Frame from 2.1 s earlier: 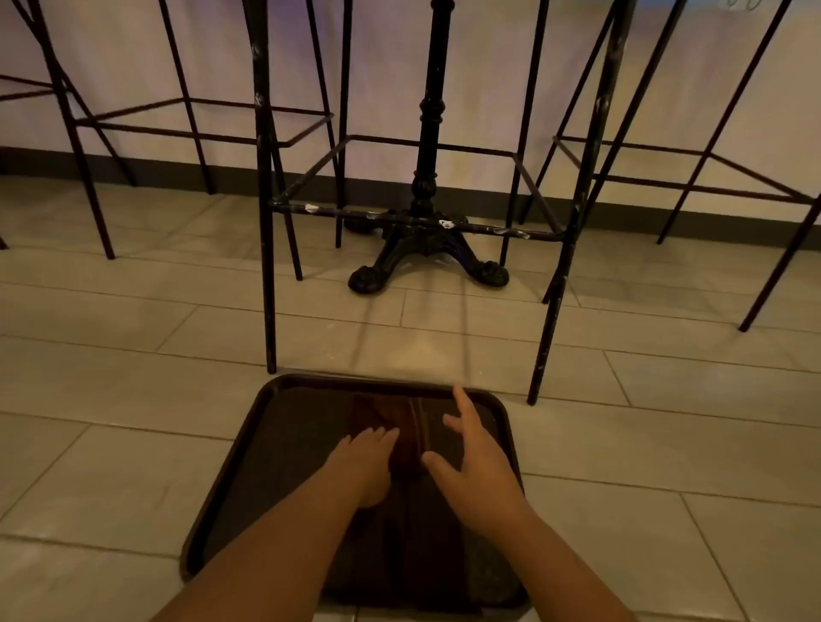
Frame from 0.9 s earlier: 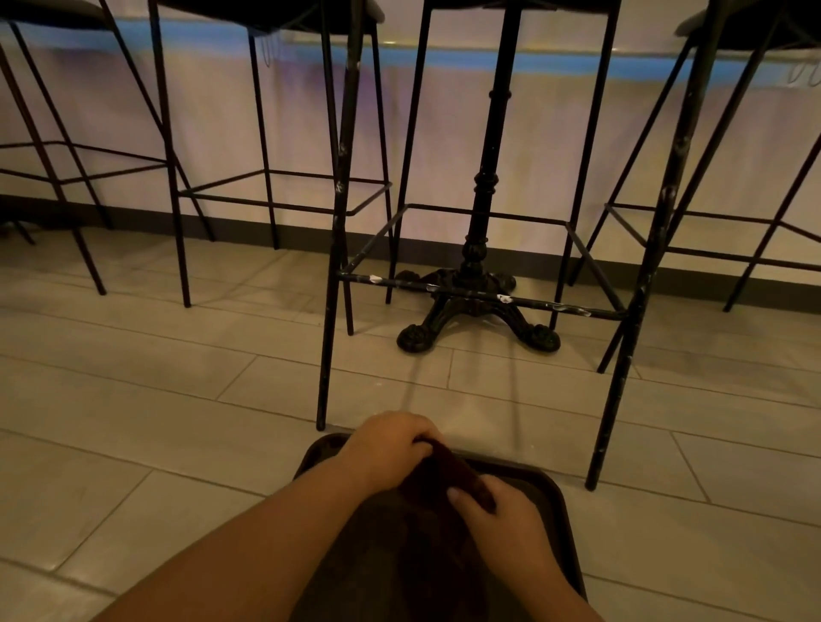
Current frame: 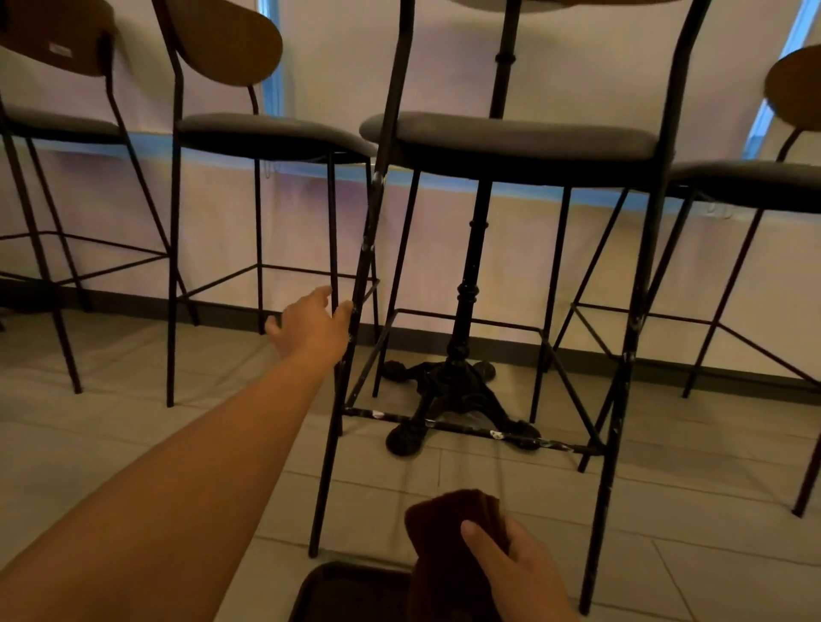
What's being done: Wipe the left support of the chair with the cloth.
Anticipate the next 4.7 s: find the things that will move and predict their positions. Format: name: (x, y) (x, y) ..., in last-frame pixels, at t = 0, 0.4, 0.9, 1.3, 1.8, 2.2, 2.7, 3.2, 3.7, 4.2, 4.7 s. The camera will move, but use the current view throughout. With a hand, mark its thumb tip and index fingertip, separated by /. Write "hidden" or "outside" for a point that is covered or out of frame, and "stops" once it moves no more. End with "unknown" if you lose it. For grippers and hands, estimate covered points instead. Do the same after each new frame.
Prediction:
dark red-brown cloth: (452, 545) (448, 518) (416, 421) (392, 340) (404, 302) (398, 193) (361, 195) (363, 206) (358, 205) (356, 220) (354, 247)
left hand: (342, 299)/(326, 288) (353, 282)/(355, 283) (353, 289)/(357, 289) (357, 292)/(355, 294) (355, 293)/(360, 293) (353, 289)/(352, 284) (354, 290)/(354, 287) (356, 288)/(350, 287) (356, 288)/(352, 287) (354, 289)/(355, 291) (351, 291)/(358, 299)
right hand: (459, 528)/(457, 522) (452, 505)/(457, 501) (438, 383)/(437, 378) (408, 315)/(411, 312) (422, 280)/(426, 288) (405, 181)/(401, 170) (372, 176)/(392, 166) (386, 174)/(375, 178) (379, 165)/(369, 184) (381, 190)/(364, 193) (369, 218)/(359, 223)

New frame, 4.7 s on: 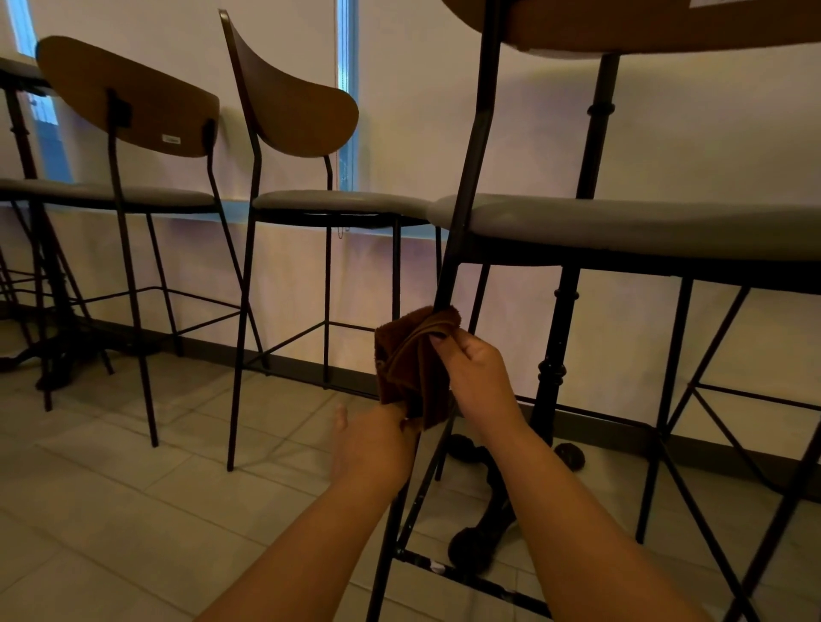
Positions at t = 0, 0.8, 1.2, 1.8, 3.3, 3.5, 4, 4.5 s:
dark red-brown cloth: (413, 362) (415, 377) (407, 376) (410, 383) (393, 438) (394, 444) (388, 481) (388, 497)
left hand: (408, 409)/(417, 416) (421, 413)/(421, 428) (408, 422)/(415, 434) (410, 434)/(416, 436) (448, 311)/(457, 307) (449, 314)/(456, 307) (443, 323)/(453, 313) (442, 333)/(454, 321)
right hand: (434, 326)/(420, 335) (429, 357)/(412, 358) (422, 349)/(415, 366) (417, 357)/(414, 361) (411, 423)/(405, 406) (407, 424)/(413, 408) (401, 466)/(395, 452) (402, 470)/(395, 459)

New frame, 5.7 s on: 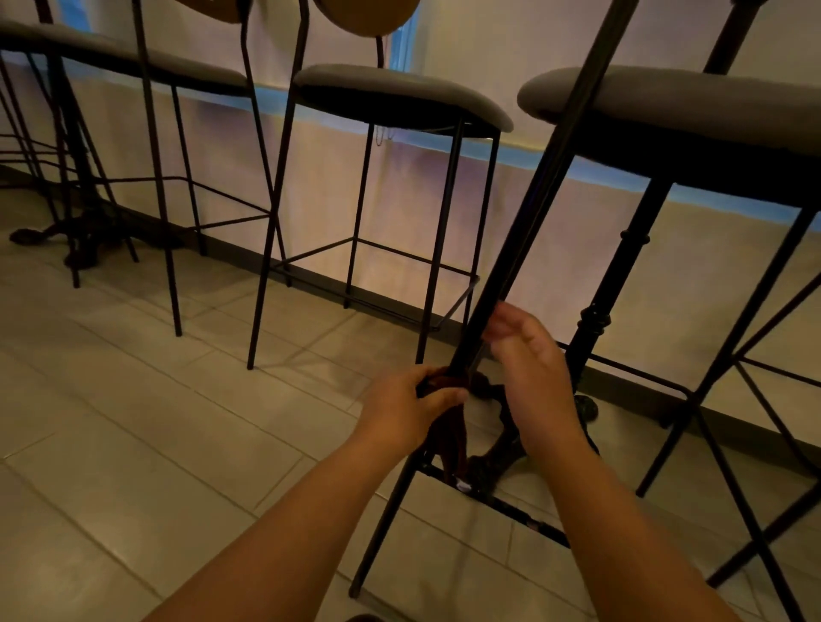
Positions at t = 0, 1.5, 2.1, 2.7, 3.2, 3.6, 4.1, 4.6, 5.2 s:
dark red-brown cloth: (448, 421) (434, 448) (431, 448) (426, 450) (425, 452) (427, 463) (431, 472) (409, 487) (410, 496)
left hand: (465, 390)/(457, 370) (441, 419)/(444, 398) (445, 436)/(431, 425) (410, 426)/(435, 420) (420, 429)/(433, 417) (439, 442)/(432, 412) (446, 436)/(430, 427) (419, 457)/(418, 452) (422, 462)/(414, 455)
right hand: (492, 333)/(484, 301) (477, 299)/(469, 290) (476, 300)/(469, 290) (476, 300)/(469, 290) (474, 299)/(467, 292) (476, 301)/(469, 292) (476, 301)/(468, 292) (476, 301)/(466, 294) (462, 330)/(467, 306)

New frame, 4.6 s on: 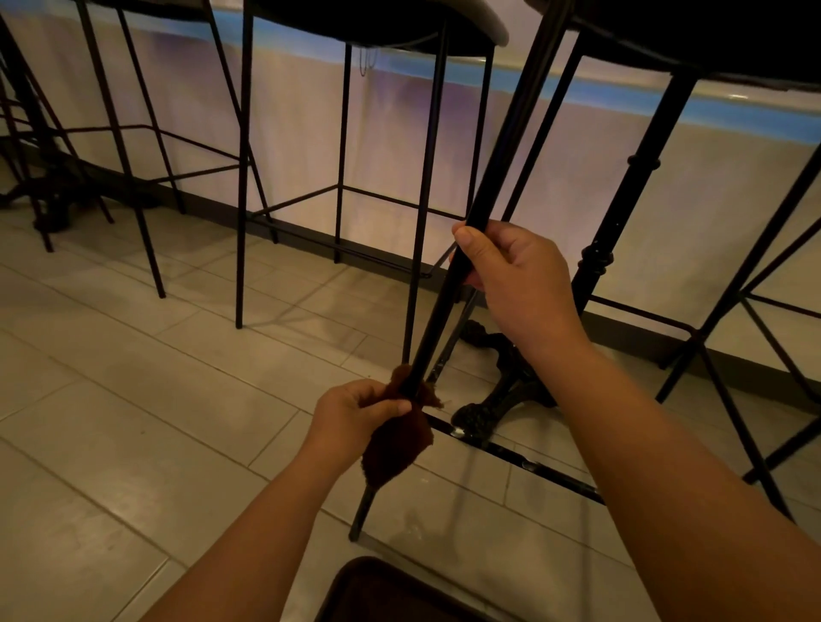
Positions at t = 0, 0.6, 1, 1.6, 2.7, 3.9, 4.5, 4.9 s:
dark red-brown cloth: (399, 433) (400, 443) (399, 440) (426, 409) (407, 439) (397, 455) stops
left hand: (408, 403)/(407, 398) (412, 408)/(403, 401) (411, 404)/(407, 392) (432, 380)/(419, 366) (399, 421)/(409, 405) (394, 451)/(398, 424) (395, 455)/(397, 427) (389, 450)/(399, 430)
right hand: (462, 225)/(452, 219) (448, 260)/(453, 232) (429, 313)/(432, 287) (429, 323)/(428, 296) (412, 358)/(408, 352) (395, 387)/(399, 372) stops

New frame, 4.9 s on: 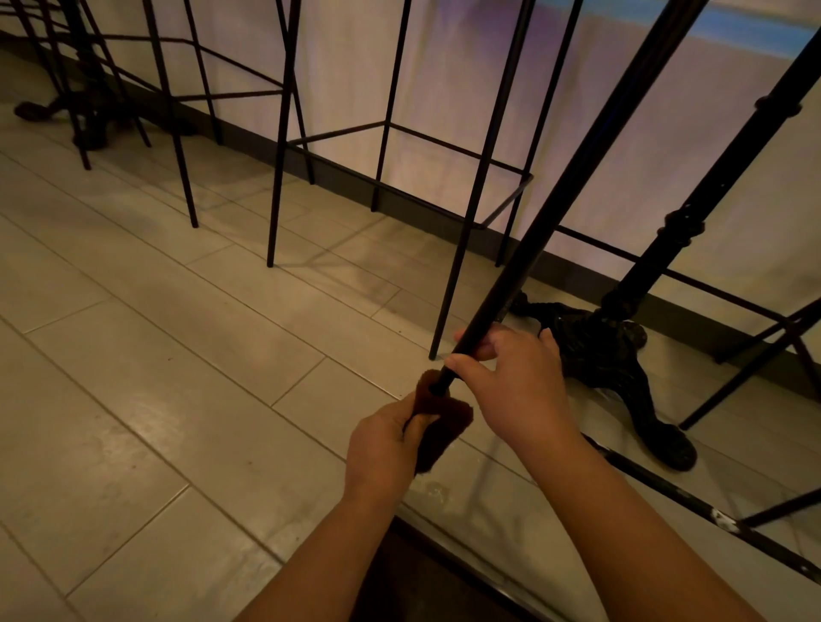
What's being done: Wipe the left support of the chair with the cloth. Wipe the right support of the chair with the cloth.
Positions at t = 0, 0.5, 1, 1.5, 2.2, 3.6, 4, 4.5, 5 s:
dark red-brown cloth: (440, 418) (431, 431) (419, 445) (411, 456) (406, 463) (405, 460) (407, 460) (389, 468) (396, 459)
left hand: (429, 411)/(441, 391) (422, 428)/(429, 405) (408, 441)/(412, 423) (403, 450)/(414, 434) (400, 456)/(400, 446) (403, 463)/(410, 447) (403, 466)/(410, 449) (387, 469)/(393, 452) (384, 461)/(392, 442)
right hand: (449, 339)/(457, 325) (449, 341)/(457, 330) (448, 340)/(455, 331) (448, 341)/(455, 330) (449, 341)/(458, 332) (414, 408)/(412, 397) (412, 409)/(411, 398) (409, 467)/(419, 425) (392, 476)/(392, 462)

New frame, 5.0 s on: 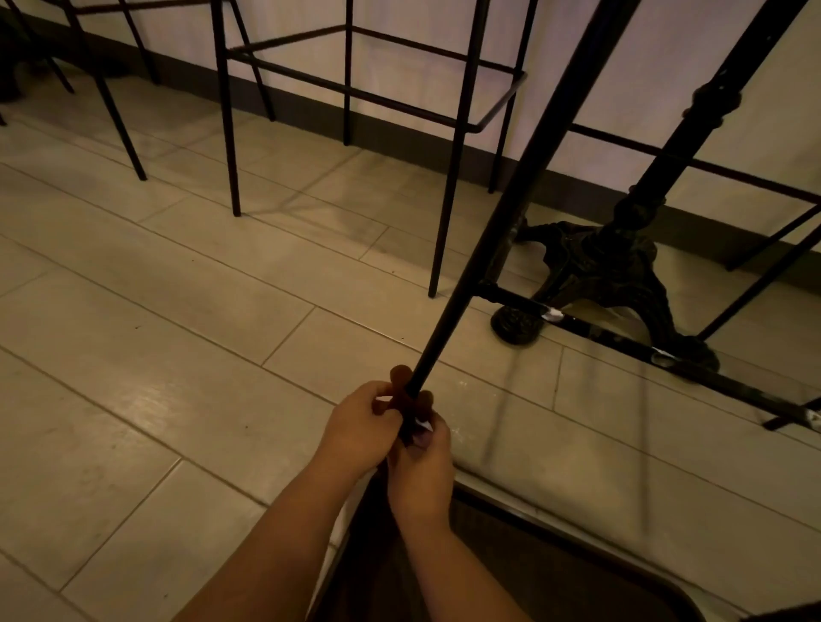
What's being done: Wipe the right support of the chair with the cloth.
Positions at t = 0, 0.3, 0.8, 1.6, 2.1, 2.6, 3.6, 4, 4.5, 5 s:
dark red-brown cloth: (408, 403) (401, 401) (399, 426) (442, 349) (457, 314) (473, 303) (576, 328) (498, 328) (513, 336) (532, 341)
left hand: (395, 406)/(400, 385) (387, 402)/(395, 383) (424, 350)/(432, 342) (390, 310)/(435, 333) (392, 331)/(413, 339) (408, 324)/(429, 340) (473, 268)/(474, 247) (474, 271)/(482, 247) (476, 273)/(502, 250) (481, 282)/(486, 254)
right hand: (406, 421)/(403, 407) (410, 403)/(395, 387) (402, 416)/(395, 434) (444, 356)/(429, 362) (465, 317)/(451, 314) (486, 288)/(457, 298) (567, 327)/(607, 293) (499, 306)/(500, 276) (516, 305)/(494, 301) (543, 300)/(529, 314)

